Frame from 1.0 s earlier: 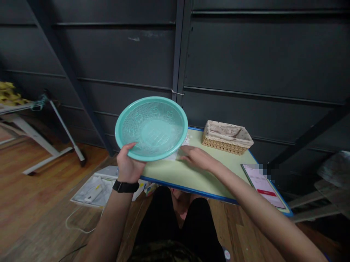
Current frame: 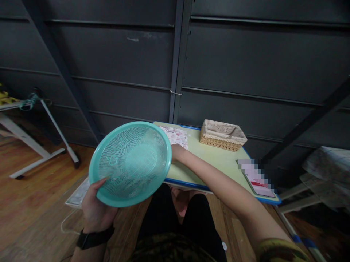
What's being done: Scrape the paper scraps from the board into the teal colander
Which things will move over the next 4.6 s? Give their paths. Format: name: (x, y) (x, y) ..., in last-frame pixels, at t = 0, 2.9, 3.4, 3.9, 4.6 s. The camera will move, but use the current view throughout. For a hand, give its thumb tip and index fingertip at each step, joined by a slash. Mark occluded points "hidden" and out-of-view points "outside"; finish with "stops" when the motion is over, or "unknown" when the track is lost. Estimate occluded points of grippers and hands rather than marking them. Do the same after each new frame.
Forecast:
teal plastic colander: (130, 164) (163, 231) (162, 226) (163, 220) (163, 213)
white plastic scraper: hidden (199, 145) (195, 147) (191, 147) (195, 152)
left hand: (111, 176)/(113, 166) (138, 234)/(141, 228) (141, 226)/(144, 222) unknown
right hand: (169, 158)/(167, 157) (204, 141)/(204, 140) (199, 142)/(199, 142) (195, 143)/(195, 142) (198, 146)/(200, 146)

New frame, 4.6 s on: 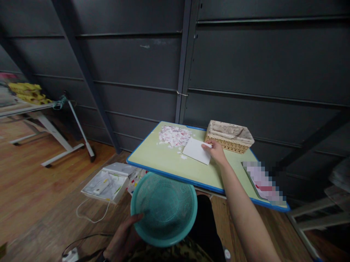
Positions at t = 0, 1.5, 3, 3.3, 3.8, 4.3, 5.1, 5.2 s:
white plastic scraper: (197, 151) (194, 144) (190, 148) (191, 150) (189, 155) (182, 166) (184, 160) (182, 164)
left hand: (146, 213)/(151, 208) (141, 203)/(147, 198) (141, 203)/(145, 198) (140, 202)/(145, 197) (139, 201)/(144, 194) stops
right hand: (201, 146)/(204, 146) (201, 140)/(202, 142) (196, 144)/(195, 145) (196, 144)/(196, 146) (193, 147)/(195, 149) (186, 158)/(190, 159) (187, 153)/(190, 155) (186, 156)/(189, 157)

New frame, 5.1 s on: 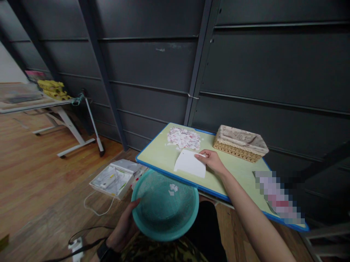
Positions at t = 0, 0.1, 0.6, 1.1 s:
white plastic scraper: (191, 163) (189, 167) (191, 148) (175, 141)
right hand: (195, 156)/(198, 158) (194, 159)/(196, 161) (198, 143)/(198, 143) (181, 139)/(181, 138)

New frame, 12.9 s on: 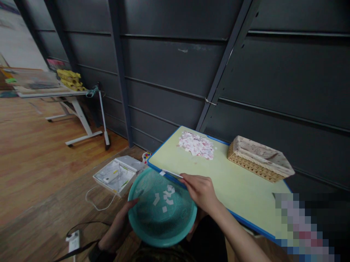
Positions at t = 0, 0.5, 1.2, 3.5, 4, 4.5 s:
teal plastic colander: (162, 206) (164, 208) (172, 216) hidden (176, 218) (175, 215)
white plastic scraper: (173, 175) (222, 150) (218, 157) (216, 167) (212, 164) (210, 164)
left hand: (139, 199)/(145, 197) (142, 200)/(144, 196) (150, 204)/(151, 201) unknown
right hand: (183, 181)/(177, 178) (232, 150)/(229, 153) (228, 155)/(223, 155) (224, 158)/(221, 161) (219, 158)/(217, 160) (218, 158)/(215, 159)

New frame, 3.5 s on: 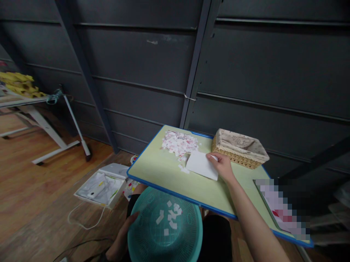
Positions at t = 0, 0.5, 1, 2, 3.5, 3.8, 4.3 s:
teal plastic colander: hidden (167, 226) (165, 223) (163, 218) (164, 221) stops
white plastic scraper: (202, 164) (197, 162) (195, 163) (186, 169) (199, 157) stops
right hand: (208, 155)/(206, 157) (203, 155)/(202, 157) (202, 156)/(200, 157) (192, 163)/(193, 164) (205, 152)/(202, 151) stops

